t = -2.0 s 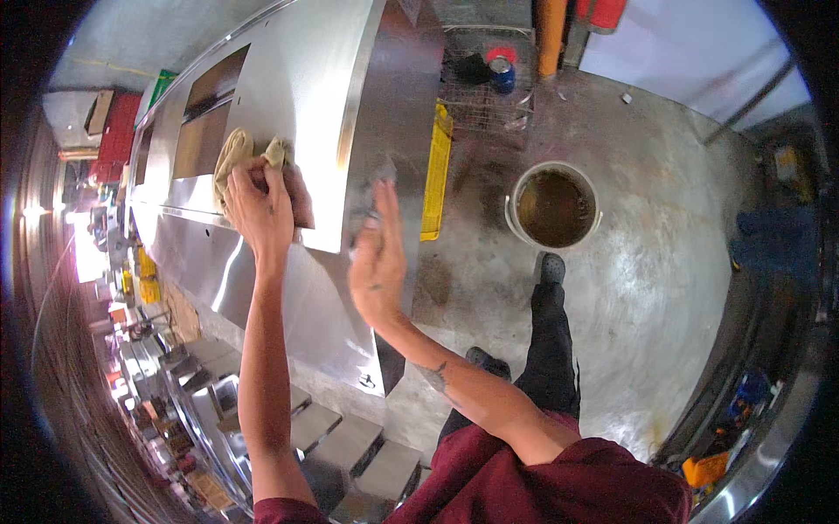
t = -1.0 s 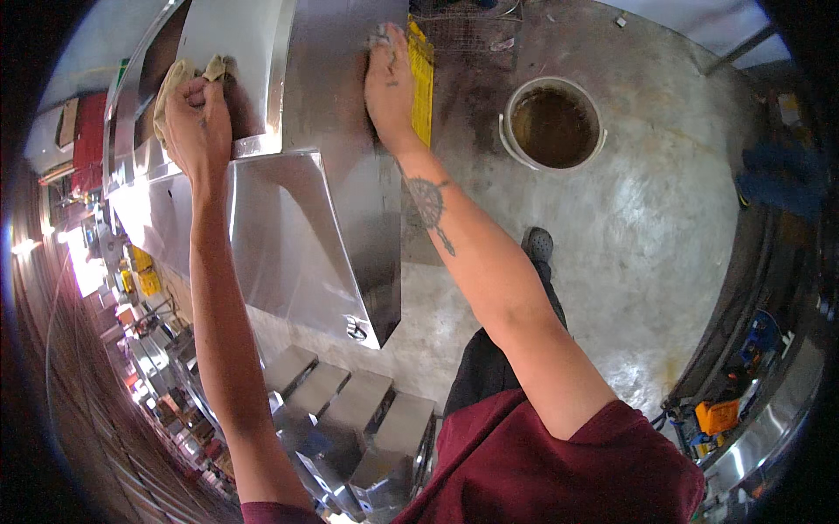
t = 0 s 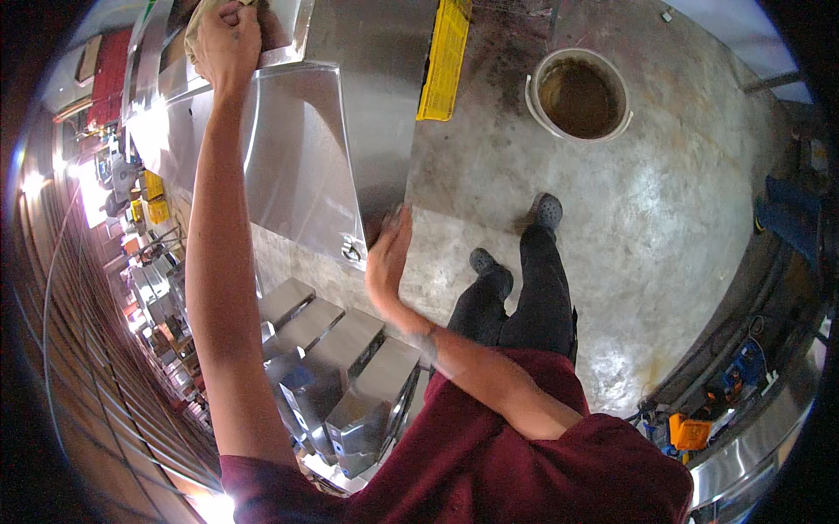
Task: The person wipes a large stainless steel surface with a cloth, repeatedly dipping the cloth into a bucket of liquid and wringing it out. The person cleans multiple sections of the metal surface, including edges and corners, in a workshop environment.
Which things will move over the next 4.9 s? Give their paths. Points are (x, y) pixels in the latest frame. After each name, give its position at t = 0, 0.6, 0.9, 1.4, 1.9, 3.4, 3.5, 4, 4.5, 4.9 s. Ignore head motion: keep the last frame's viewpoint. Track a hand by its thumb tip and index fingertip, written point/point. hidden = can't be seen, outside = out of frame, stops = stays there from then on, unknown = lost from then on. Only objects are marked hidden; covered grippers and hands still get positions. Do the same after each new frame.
tan cloth: (204, 21) (215, 18) (237, 9) (145, 57) (161, 69) (169, 68) stops
grey wet cloth: (391, 220) (394, 210) (414, 164) (274, 16) (292, 14) outside outside hidden outside outside
left hand: (246, 8)/(231, 8) (254, 8)/(240, 11) outside (150, 64)/(137, 55) (159, 70)/(152, 61) (165, 69)/(161, 59) stops
right hand: (395, 217)/(405, 204) (393, 221)/(405, 207) (422, 163)/(415, 160) (254, 37)/(272, 27) (284, 39)/(303, 30) outside outside unknown

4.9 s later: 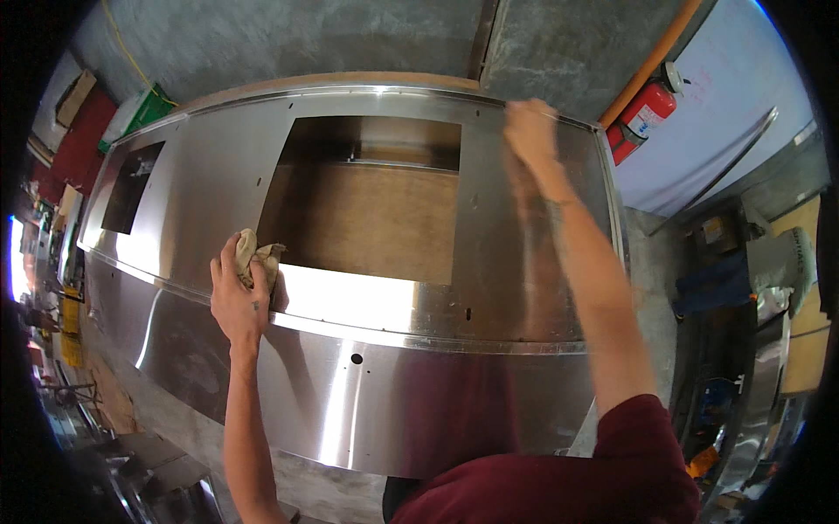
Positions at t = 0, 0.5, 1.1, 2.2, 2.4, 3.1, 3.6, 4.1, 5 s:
tan cloth: (257, 259) (254, 261) (245, 257) (109, 241) (109, 237) (121, 235) (121, 238) (120, 237) (126, 242)
grey wet cloth: (522, 113) (522, 130) (592, 271) (228, 280) (495, 324) (231, 155) (258, 125) (402, 96) (199, 139)
left hand: (251, 261)/(235, 235) (250, 261)/(232, 237) (243, 257)/(228, 232) (104, 242)/(102, 228) (106, 237)/(104, 225) (118, 237)/(111, 223) (118, 237)/(113, 224) (117, 236)/(111, 224) (128, 246)/(120, 231)
right hand: (507, 115)/(507, 114) (534, 153)/(534, 147) (592, 287)/(592, 271) (240, 313)/(238, 300) (471, 328)/(487, 313) (227, 187)/(227, 168) (251, 152)/(251, 138) (395, 105)/(396, 93) (206, 149)/(202, 138)

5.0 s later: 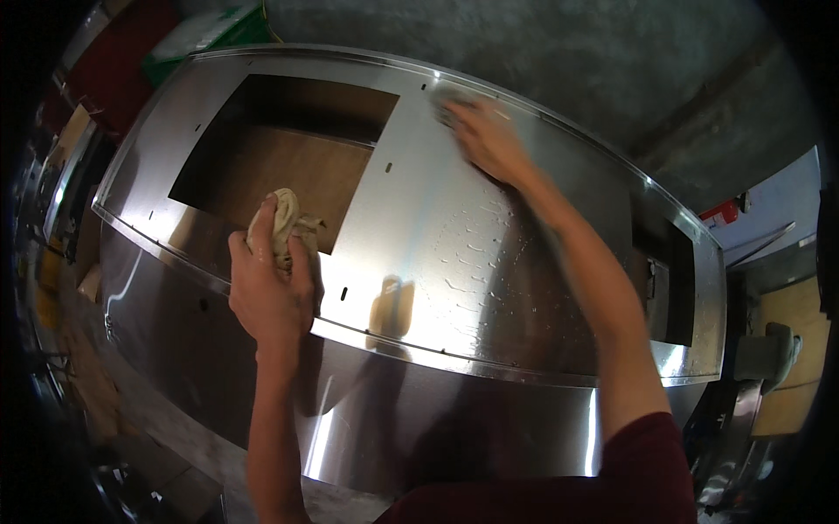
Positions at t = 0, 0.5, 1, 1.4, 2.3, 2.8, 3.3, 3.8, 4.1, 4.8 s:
tan cloth: (288, 227) (283, 231) (274, 223) (240, 225) (141, 478) (87, 341) (98, 206) (98, 217) (99, 210) (102, 212)
grey wet cloth: (452, 105) (421, 303) (440, 190) (672, 355) (609, 338) (123, 186) (266, 254) (123, 162) (202, 54) (249, 62)
left hand: (291, 236)/(272, 198) (282, 235)/(260, 197) (273, 228)/(253, 192) (236, 227)/(210, 193) (140, 479)/(124, 466) (83, 339)/(79, 322) (94, 205)/(92, 200) (92, 215)/(92, 213) stops
right hand: (465, 125)/(454, 106) (464, 322)/(438, 295) (421, 232)/(412, 204) (670, 363)/(672, 352) (613, 345)/(619, 332) (107, 205)/(111, 195) (255, 266)/(272, 251) (130, 177)/(120, 164) (205, 61)/(203, 47) (251, 75)/(250, 64)

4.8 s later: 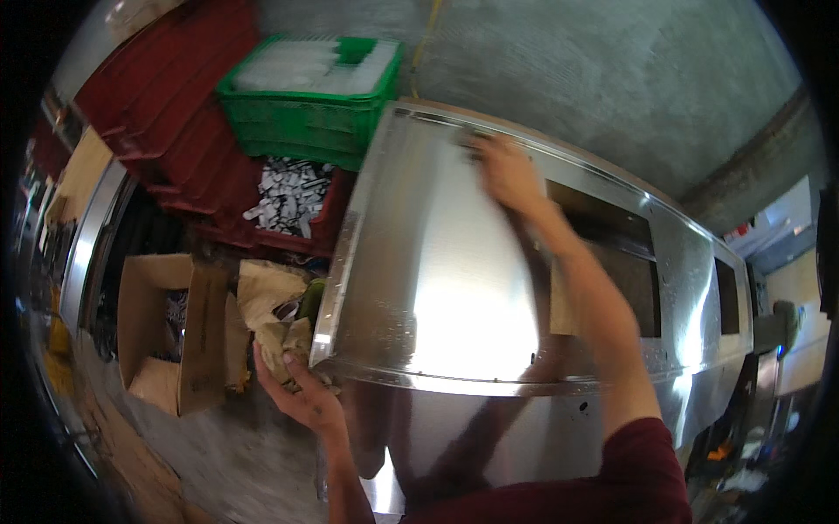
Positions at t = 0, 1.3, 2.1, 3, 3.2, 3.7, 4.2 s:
tan cloth: (285, 348) (285, 339) (277, 335) (685, 403) (712, 363) (709, 315) (710, 317)
grey wet cloth: (477, 143) (469, 299) (466, 185) (713, 403) (676, 467) (662, 501) (707, 408)
left hand: (280, 359)/(255, 343) (290, 348)/(265, 333) (285, 347)/(258, 331) (685, 402)/(683, 378) (710, 354)/(709, 333) (712, 294)/(716, 278) (748, 328)/(749, 319)
right hand: (487, 161)/(477, 145) (492, 295)/(467, 280) (424, 208)/(419, 177) (724, 405)/(723, 392) (684, 467)/(681, 459) (674, 496)/(669, 493) (712, 405)/(706, 406)

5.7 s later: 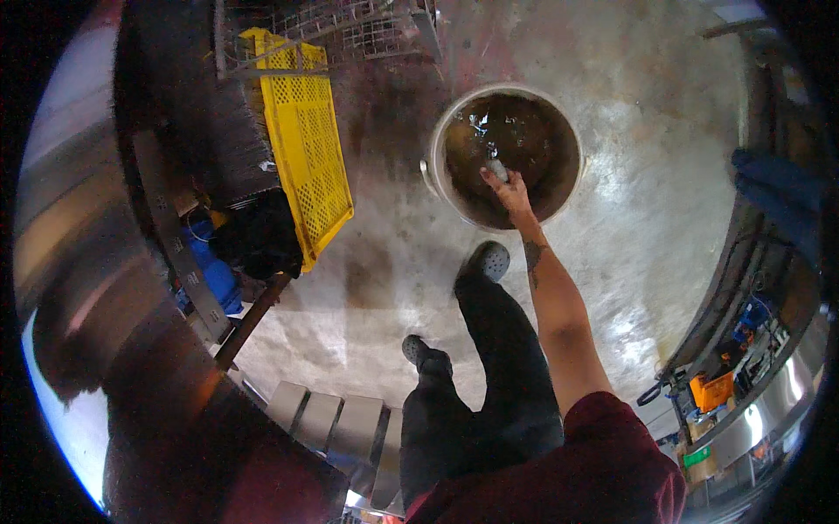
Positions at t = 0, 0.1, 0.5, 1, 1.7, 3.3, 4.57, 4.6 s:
grey wet cloth: (497, 170) (510, 169) (539, 168) (544, 188) (572, 167) (591, 185) (204, 505) (207, 497)
right hand: (488, 177)/(491, 168) (495, 172)/(500, 163) (525, 154)/(532, 154) (552, 158)/(553, 149) (575, 175)/(583, 137) (650, 171)/(637, 152) outside outside

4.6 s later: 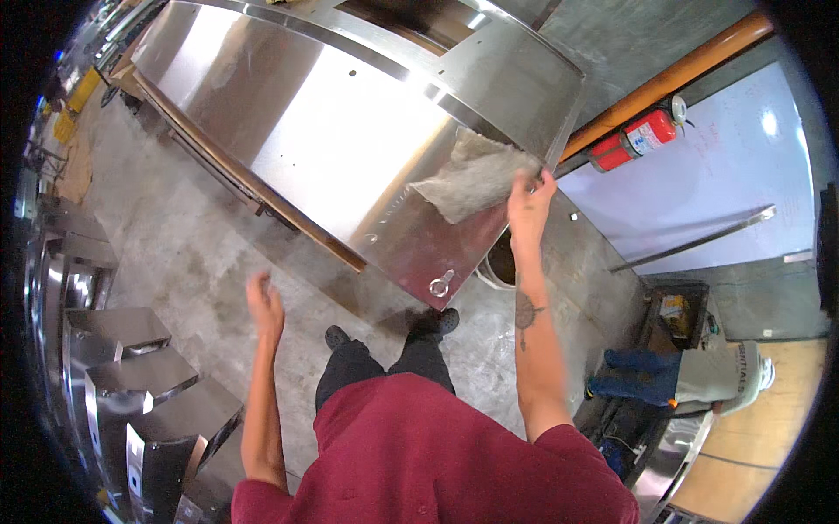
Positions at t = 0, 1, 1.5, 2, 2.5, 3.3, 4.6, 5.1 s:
grey wet cloth: (475, 176) (495, 144) (323, 77) (343, 78) (400, 248) (404, 238) (349, 220) (341, 209)
left hand: (273, 287)/(267, 271) (291, 423)/(293, 422) (301, 402)/(304, 400) (378, 436)/(383, 436) (389, 433)/(392, 429) (447, 463)/(450, 459) (441, 461)/(443, 456) (388, 437)/(395, 431)
right hand: (520, 166)/(534, 160) (495, 165)/(506, 138) (318, 100)/(312, 76) (341, 97)/(332, 75) (411, 256)/(396, 227) (412, 242)/(400, 220) (363, 216)/(356, 213) (353, 224)/(347, 220)

